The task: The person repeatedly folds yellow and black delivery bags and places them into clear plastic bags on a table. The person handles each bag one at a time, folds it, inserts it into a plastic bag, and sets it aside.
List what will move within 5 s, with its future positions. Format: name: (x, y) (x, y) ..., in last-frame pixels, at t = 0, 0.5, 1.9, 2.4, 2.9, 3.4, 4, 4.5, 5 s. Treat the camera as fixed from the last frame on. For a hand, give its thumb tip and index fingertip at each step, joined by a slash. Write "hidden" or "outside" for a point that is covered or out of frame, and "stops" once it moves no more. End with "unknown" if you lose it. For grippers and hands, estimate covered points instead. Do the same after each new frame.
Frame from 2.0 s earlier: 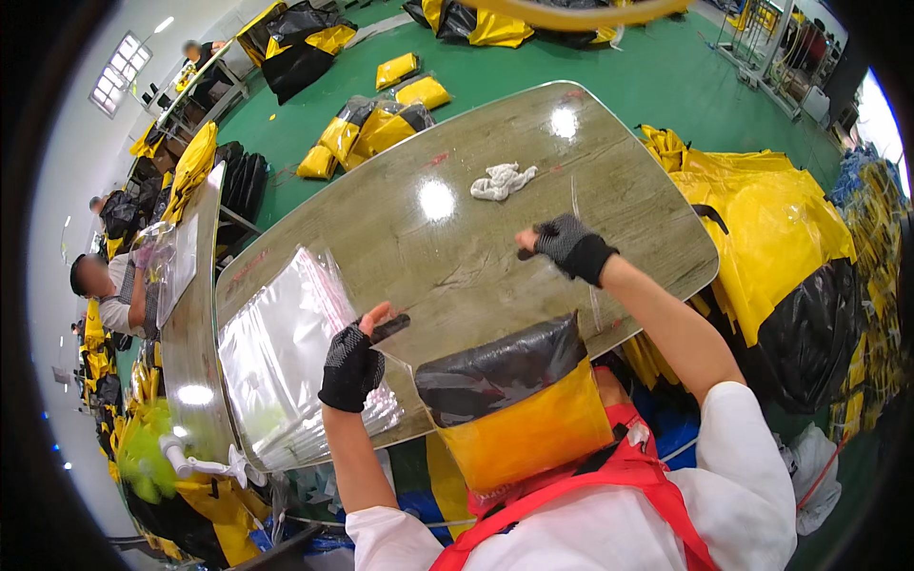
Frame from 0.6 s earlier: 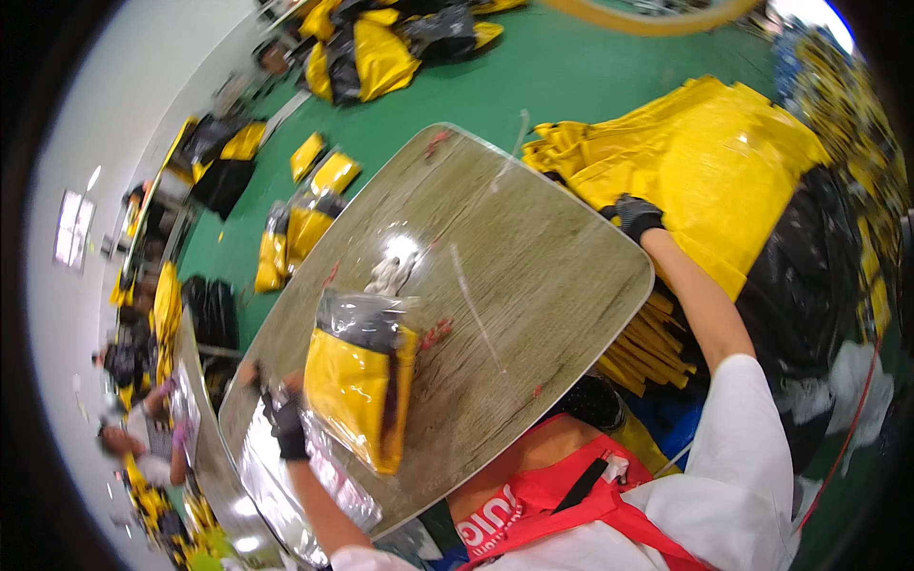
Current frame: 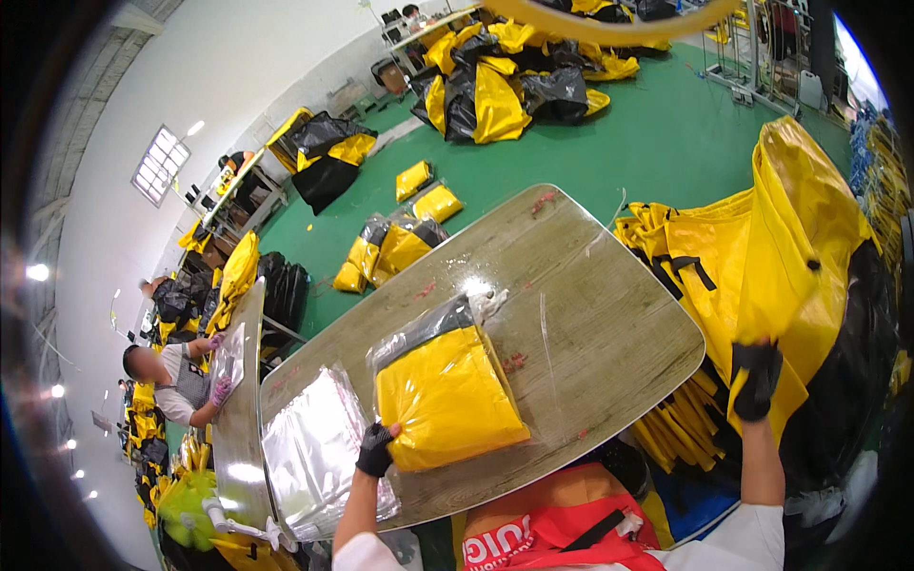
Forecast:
yellow and black bag in clear plastic wrap: (443, 388) (334, 235) hidden hidden hidden hidden hidden hidden hidden
yellow and black delivery bag: (800, 278) (594, 401) (388, 412) (437, 473) (488, 473) (481, 482) (487, 448) (456, 457) (467, 455)
left hand: (392, 426)/(396, 420) (356, 321)/(397, 322) (528, 422)/(513, 374) (463, 463)/(449, 433) (292, 448)/(279, 431) (413, 497)/(391, 468) (586, 489)/(605, 450) (336, 538)/(351, 526) (454, 450)/(432, 417)
right hand: (743, 353)/(747, 335) outside (448, 233)/(439, 222) (606, 438)/(577, 430) (629, 474)/(619, 445) (627, 413)/(612, 352) (565, 405)/(572, 389) (575, 375)/(595, 363) (572, 373)/(595, 348)

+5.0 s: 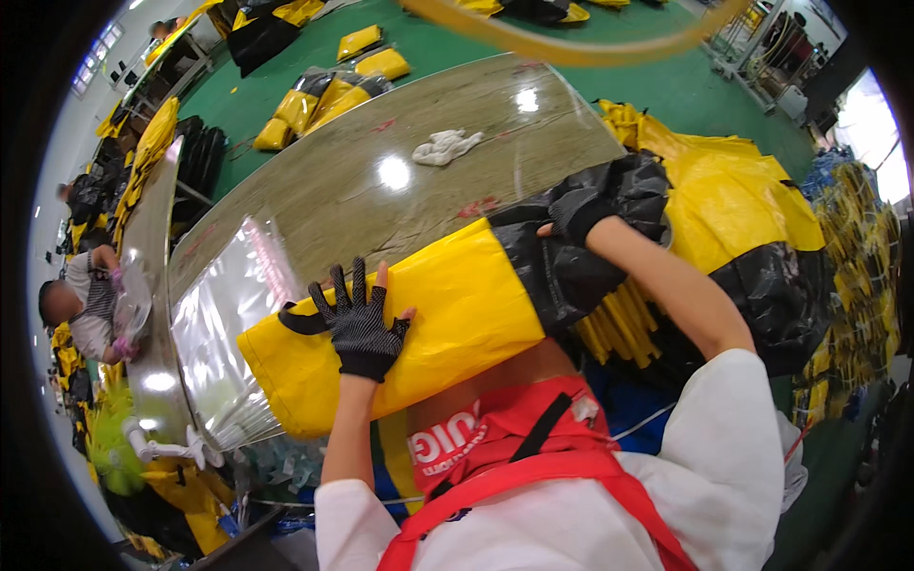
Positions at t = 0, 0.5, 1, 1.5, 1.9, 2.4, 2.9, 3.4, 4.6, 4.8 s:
yellow and black delivery bag: (464, 293) (480, 291) (480, 288) (394, 341) (402, 342) (468, 302) (466, 305) (502, 253) (544, 267) (537, 315)
left hand: (404, 308)/(381, 265) (521, 258)/(488, 221) (556, 237)/(533, 202) (287, 374)/(245, 370) (298, 435)/(307, 416) (516, 268)/(515, 229) (463, 254)/(469, 216) (458, 284)/(444, 277) (419, 331)/(410, 296) (408, 318)/(403, 291)
right hand: (538, 232)/(560, 212) (590, 228)/(593, 189) (623, 242)/(635, 217) (423, 368)/(403, 305) (408, 351)/(383, 316) (421, 375)/(411, 355) (532, 333)/(516, 285) (565, 281)/(559, 256) (618, 275)/(605, 255) (608, 297)/(592, 270)

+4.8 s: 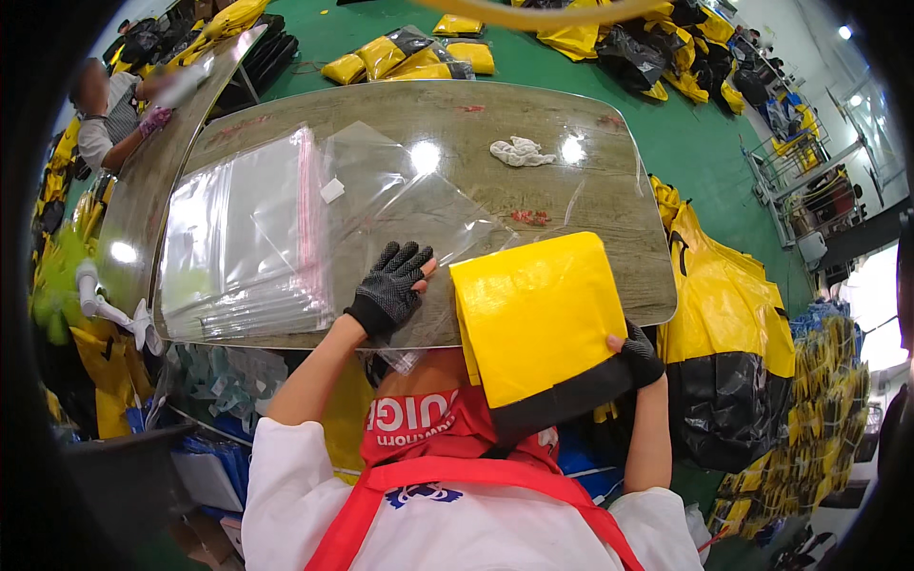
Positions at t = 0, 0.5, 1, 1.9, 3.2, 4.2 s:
yellow and black delivery bag: (543, 331) (435, 375) (435, 375) (434, 387) (449, 359) (522, 216)
clear plastic bag: (411, 236) (415, 241) (421, 229) (439, 258) (441, 289) (488, 278)
left hand: (426, 286)/(432, 260) (416, 347)/(428, 313) (403, 351)/(402, 302) (360, 377)/(375, 361) (398, 438)/(391, 395) (429, 259)/(421, 205)
right hand: (613, 337)/(603, 311) (536, 289)/(532, 287) (507, 307)/(507, 315) (501, 387)/(501, 370) (510, 444)/(544, 383) (708, 295)/(733, 238)

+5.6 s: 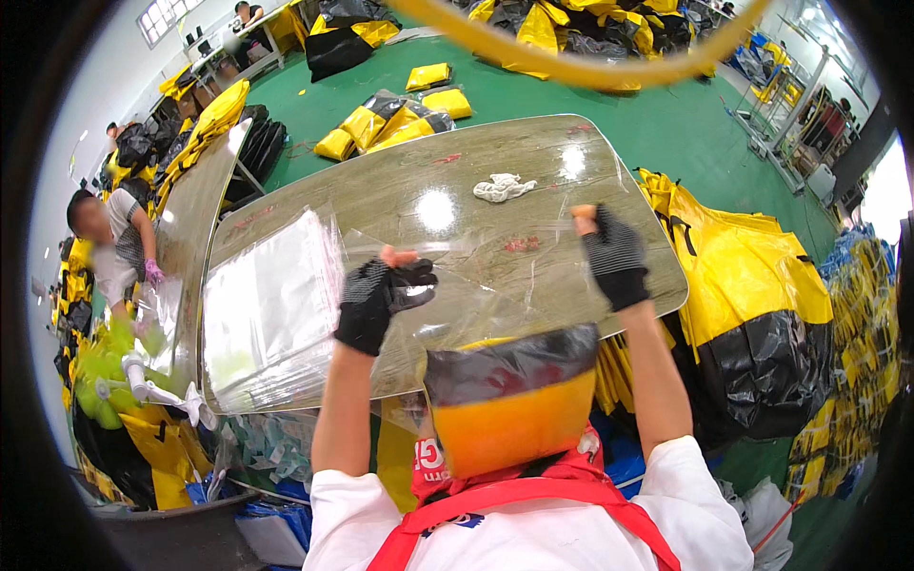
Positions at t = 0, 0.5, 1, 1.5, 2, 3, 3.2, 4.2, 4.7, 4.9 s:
yellow and black delivery bag: (511, 397) (521, 403) (523, 405) (499, 406) (503, 415) (379, 173) (362, 135) stops
yellow and black delivery bag: (750, 314) (750, 314) (750, 314) (750, 314) (750, 314) (679, 327) (631, 337) (490, 285) (468, 332) (472, 351)
clear plastic bag: (503, 335) (512, 349) (516, 354) (491, 359) (503, 395) (380, 171) (362, 135) stops
left hand: (386, 247)/(417, 259) (410, 269)/(422, 274) (395, 260)/(418, 255) (382, 279)/(392, 267) (466, 329)/(468, 295) (546, 187)/(570, 226) (559, 219)/(551, 220) (460, 329)/(454, 279) (514, 297)/(514, 252) (357, 328)/(355, 296)
right hand: (580, 218)/(577, 219) (414, 256)/(421, 249) (458, 200)/(457, 189) (567, 222)/(552, 226) (521, 359)/(503, 324) (604, 442)/(599, 408) (520, 488)/(502, 475) (600, 160)/(612, 124) (634, 296)/(638, 254) (635, 338)/(644, 305)

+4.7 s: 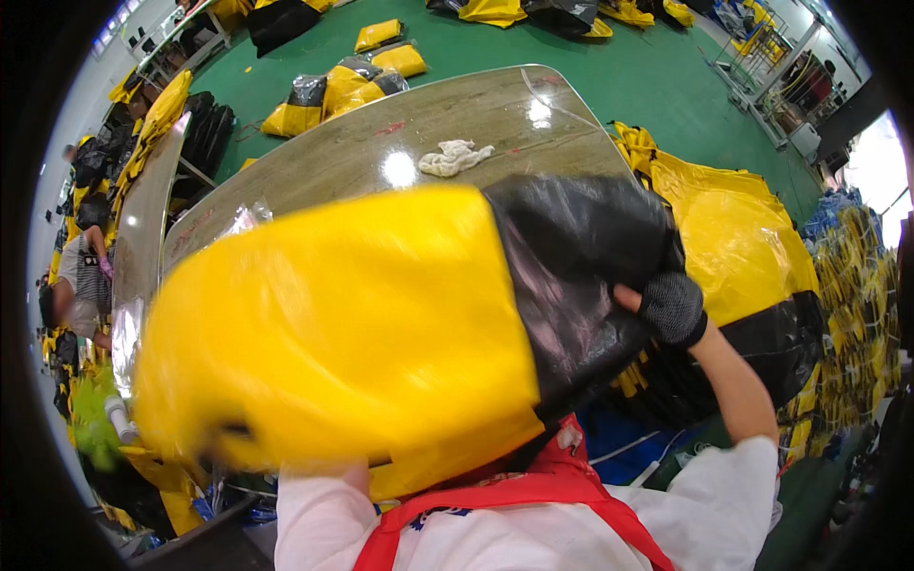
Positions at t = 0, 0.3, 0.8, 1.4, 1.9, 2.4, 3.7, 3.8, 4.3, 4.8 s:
yellow and black delivery bag: (436, 314) (453, 348) (474, 352) (493, 339) (457, 302) (423, 317) (479, 292) (492, 292) (497, 288) (402, 313)
left hand: (478, 286)/(475, 232) (313, 331)/(306, 295) (368, 354)/(356, 302) (515, 352)/(539, 316) (323, 377)/(319, 349) (282, 359)/(261, 350) (511, 306)/(510, 252) (513, 306)/(515, 253) (575, 273)/(568, 228) (401, 300)/(401, 264)
right hand: (619, 292)/(625, 240) (619, 328)/(630, 287) (568, 301)/(579, 243) (585, 381)/(583, 359) (553, 245)/(560, 242) (561, 241)/(573, 239) (606, 244)/(618, 212) (630, 244)/(641, 233) (676, 265)/(684, 258) (485, 333)/(479, 283)

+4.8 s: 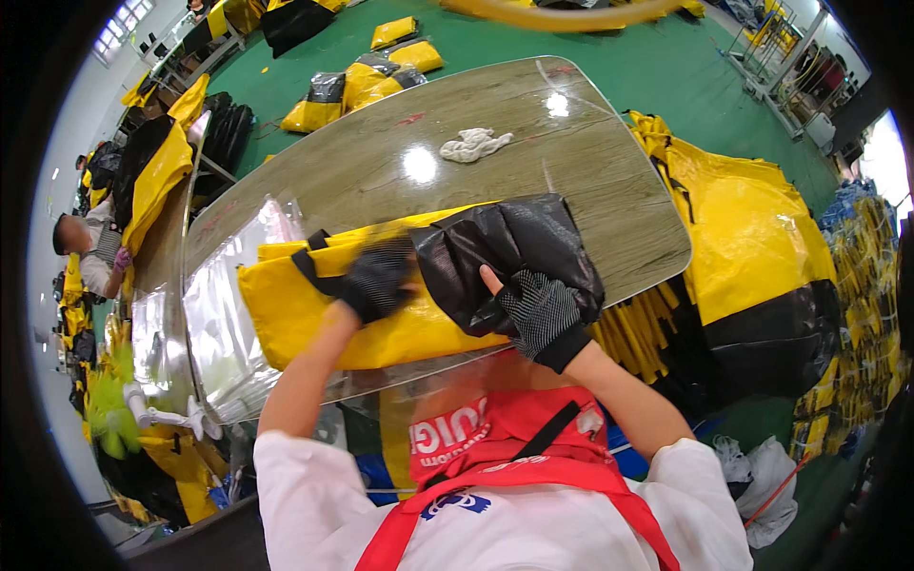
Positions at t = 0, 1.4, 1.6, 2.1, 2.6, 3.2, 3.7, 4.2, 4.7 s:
yellow and black delivery bag: (421, 288) (490, 258) (493, 261) (500, 266) (492, 264) (594, 270) (579, 294) (565, 332) (568, 355)
clear plastic bag: hidden hidden hidden hidden hidden (381, 299) (381, 299) (394, 315) (402, 317)
left hand: (420, 284)/(420, 250) (565, 274)/(567, 223) (532, 285)/(589, 259) (548, 270)/(559, 199) (453, 180)/(436, 152) (599, 324)/(594, 247) (496, 160)/(488, 147) (444, 366)/(437, 333) (419, 344)/(426, 316)
right hand: (503, 313)/(496, 262) (417, 328)/(412, 300) (420, 329)/(417, 304) (495, 382)/(486, 361) (547, 305)/(557, 250) (640, 335)/(620, 304) (624, 345)/(621, 319) (633, 360)/(619, 327) (642, 371)/(625, 344)

